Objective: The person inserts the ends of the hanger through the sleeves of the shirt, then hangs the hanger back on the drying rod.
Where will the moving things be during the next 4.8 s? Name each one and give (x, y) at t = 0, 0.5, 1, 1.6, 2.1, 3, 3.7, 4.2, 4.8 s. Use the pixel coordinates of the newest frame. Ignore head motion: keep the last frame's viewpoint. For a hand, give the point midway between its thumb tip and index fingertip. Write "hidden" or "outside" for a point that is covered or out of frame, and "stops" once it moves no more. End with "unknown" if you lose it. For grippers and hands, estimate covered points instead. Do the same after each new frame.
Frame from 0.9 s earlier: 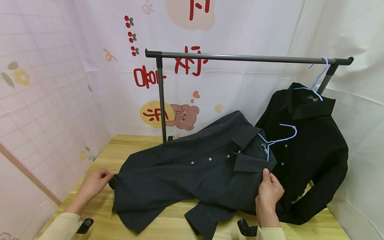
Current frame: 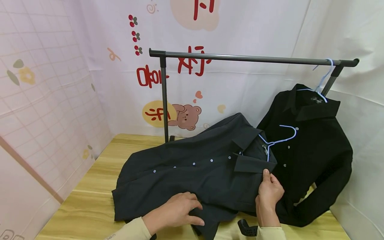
dark gray button-up shirt: (199, 173) (199, 173) (200, 172) (200, 172) (199, 174) (200, 175) (200, 177) (198, 176) (191, 177)
light blue hanger: (272, 143) (271, 144) (274, 144) (274, 145) (273, 144) (273, 143) (271, 141) (263, 136) (237, 116)
left hand: (203, 219) (205, 227) (169, 185) (89, 171) (101, 186) unknown
right hand: (267, 171) (267, 171) (268, 172) (268, 172) (268, 171) (268, 171) (266, 169) (260, 169) (240, 146)

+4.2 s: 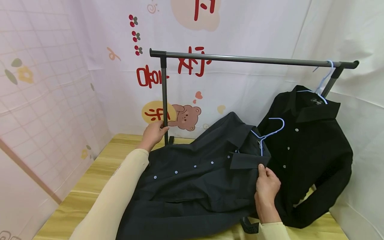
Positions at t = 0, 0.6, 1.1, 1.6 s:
dark gray button-up shirt: (198, 177) (191, 178) (191, 163) (180, 156)
light blue hanger: (263, 137) (237, 117) (225, 81) (199, 62)
right hand: (260, 170) (241, 147) (229, 116) (207, 98)

